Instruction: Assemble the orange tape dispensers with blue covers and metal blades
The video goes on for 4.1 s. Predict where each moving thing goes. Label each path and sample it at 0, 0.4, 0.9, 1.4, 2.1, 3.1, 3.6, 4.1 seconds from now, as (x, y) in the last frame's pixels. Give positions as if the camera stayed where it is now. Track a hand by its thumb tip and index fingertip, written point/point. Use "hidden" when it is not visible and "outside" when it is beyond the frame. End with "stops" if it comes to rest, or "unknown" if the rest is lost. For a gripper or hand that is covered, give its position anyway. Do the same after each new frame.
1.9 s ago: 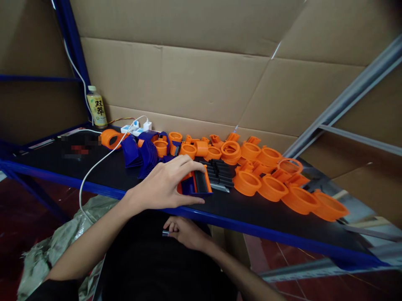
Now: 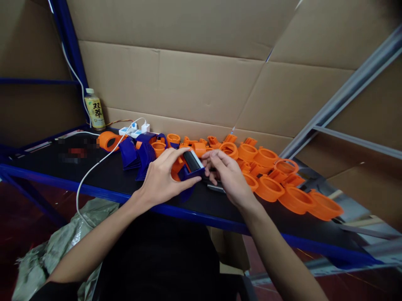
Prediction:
orange tape dispenser with blue cover: (187, 166) (175, 172) (181, 173) (187, 176) (187, 180) (155, 132) (171, 136) hidden
metal blade: (196, 159) (192, 159) (187, 160) (181, 161) (183, 165) hidden hidden hidden
orange tape dispenser body: (173, 140) (173, 140) (173, 140) (173, 140) (173, 140) (181, 120) (202, 116) (205, 117)
left hand: (199, 177)/(193, 148) (185, 156)/(174, 135) (183, 155)/(182, 139) (197, 186)/(187, 150) (193, 196)/(192, 155) (169, 121)/(159, 120) (181, 127)/(175, 124) unknown
right hand: (208, 153)/(203, 159) (187, 171)/(187, 158) (193, 171)/(194, 157) (202, 167)/(202, 162) (201, 173)/(207, 174) (182, 133)/(183, 126) (203, 129)/(205, 121) (206, 129)/(207, 121)

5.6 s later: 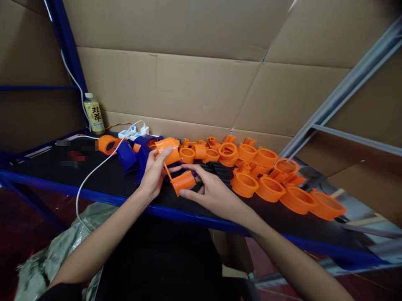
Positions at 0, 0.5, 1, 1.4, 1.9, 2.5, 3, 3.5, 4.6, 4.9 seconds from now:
orange tape dispenser body: (174, 165) (186, 148) (168, 158) (139, 144) (114, 149) (109, 145) (132, 155) (157, 160) (180, 178) (191, 187)
blue plastic cover: hidden hidden hidden hidden hidden (143, 149) (159, 132) (168, 143) (198, 185) (208, 193)
left hand: (173, 147)/(170, 146) (181, 168)/(180, 134) (185, 169)/(177, 135) (159, 152)/(129, 124) (101, 112)/(129, 118) (90, 112)/(101, 128) (121, 123)/(128, 129) (149, 136)/(150, 133) (184, 194)/(182, 154) (198, 205)/(195, 160)
right hand: (182, 190)/(180, 168) (198, 136)/(193, 139) (172, 132)/(173, 139) (148, 141)/(152, 124) (139, 121)/(142, 130) (145, 149)/(146, 139) (162, 123)/(160, 123) (163, 148)/(166, 141) (196, 170)/(201, 166) (207, 177)/(213, 176)

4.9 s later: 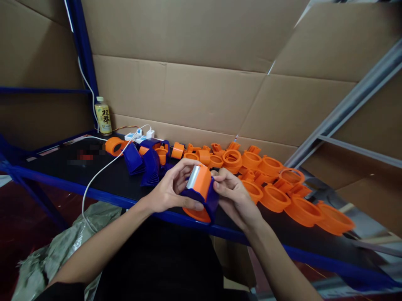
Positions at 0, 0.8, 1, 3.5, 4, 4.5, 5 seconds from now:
orange tape dispenser body: (199, 191) (199, 193) (196, 196) (164, 140) (163, 143) stops
blue plastic cover: (212, 199) (213, 199) (209, 205) hidden (167, 134) stops
orange tape dispenser body: (191, 156) (191, 156) (191, 156) (191, 156) (191, 156) (186, 157) (191, 139)
left hand: (203, 209)/(200, 166) (198, 231)/(202, 174) (193, 234)/(203, 176) (155, 140)/(162, 141) (152, 138)/(160, 140) (154, 140)/(162, 141) (158, 142)/(165, 144)
right hand: (212, 182)/(217, 182) (218, 188)/(219, 188) (215, 189)/(218, 189) (167, 133)/(171, 129) (168, 136)/(171, 133) (190, 163)/(193, 161) (196, 147)/(198, 147)

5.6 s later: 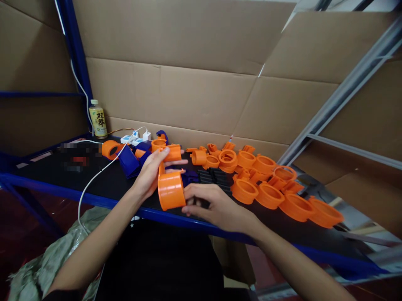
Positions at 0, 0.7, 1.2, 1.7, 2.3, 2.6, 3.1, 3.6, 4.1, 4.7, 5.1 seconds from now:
orange tape dispenser body: (171, 180) (176, 202) (183, 213) (189, 211) (187, 203) (187, 205) (187, 205) (189, 203) (188, 204) (177, 190) (172, 188)
metal blade: hidden (213, 194) (204, 182) (196, 177) (191, 171) (192, 171) (192, 171) (192, 171) (189, 168) (177, 158) (175, 153)
black plastic strip: hidden hidden hidden hidden hidden hidden (219, 178) (213, 171) (192, 172) (179, 162) (175, 158)
left hand: (171, 147)/(178, 148) (191, 179)/(192, 178) (200, 189)/(199, 186) (198, 181)/(198, 180) (192, 174)/(191, 174) (193, 176)/(192, 175) (193, 176)/(192, 175) (194, 175)/(192, 174) (194, 173)/(192, 172) (177, 161)/(178, 162) (174, 155)/(177, 159)
right hand: (183, 211)/(180, 207) (222, 194)/(220, 196) (208, 187)/(208, 187) (204, 174)/(201, 171) (223, 180)/(219, 175) (223, 180)/(219, 177) (220, 181)/(216, 177) (211, 176)/(208, 170) (195, 173)/(192, 171) (199, 164)/(191, 159) (192, 176)/(189, 174)

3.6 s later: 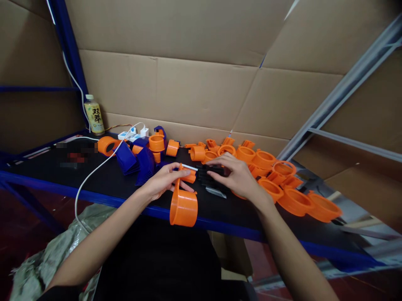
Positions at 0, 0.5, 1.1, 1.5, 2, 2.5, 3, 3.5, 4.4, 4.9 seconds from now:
orange tape dispenser body: (184, 200) (185, 200) (172, 186) (167, 184) (169, 184) (171, 188) (171, 191) (173, 191) (194, 188) (174, 168)
metal blade: (190, 167) (187, 164) (175, 154) (173, 149) (174, 149) (177, 153) (180, 152) (175, 156) (180, 149) hidden
black plastic strip: (212, 167) (190, 168) (176, 158) (173, 154) (174, 154) (176, 158) (178, 158) (178, 160) (182, 154) hidden
small blue end cap: hidden hidden hidden (189, 172) (192, 165) (185, 157) (188, 162) (186, 162) (194, 157) hidden
left hand: (192, 171)/(190, 170) (192, 169)/(190, 168) (175, 157)/(176, 158) (171, 151)/(175, 155) (171, 148)/(177, 155) (177, 152)/(181, 154) (179, 153)/(183, 155) (180, 158)/(181, 159) (178, 158)/(184, 150) (163, 144)/(163, 145)
right hand: (209, 172)/(207, 166) (193, 169)/(190, 167) (197, 160)/(189, 155) (190, 172)/(188, 171) (192, 166)/(189, 165) (184, 163)/(182, 153) (189, 169)/(186, 152) (188, 169)/(185, 155) (193, 164)/(192, 159) (185, 169)/(175, 160)

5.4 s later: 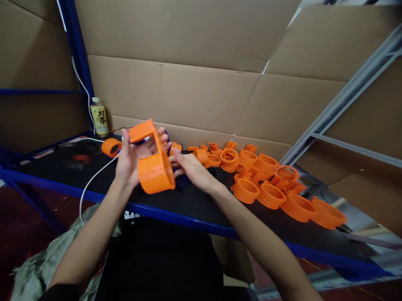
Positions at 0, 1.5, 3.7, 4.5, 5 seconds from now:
orange tape dispenser body: (153, 159) (169, 176) (189, 148) (188, 151) (188, 151)
blue plastic cover: hidden (179, 158) (193, 138) hidden hidden
left hand: (125, 122)/(154, 124) (160, 142)/(163, 142) (175, 153)/(180, 150) (180, 158)/(187, 159) (177, 152)/(184, 153)
right hand: (175, 146)/(161, 161) (186, 162)/(182, 155) (194, 147)/(196, 146) (197, 144)/(198, 140) (202, 138)/(201, 131)

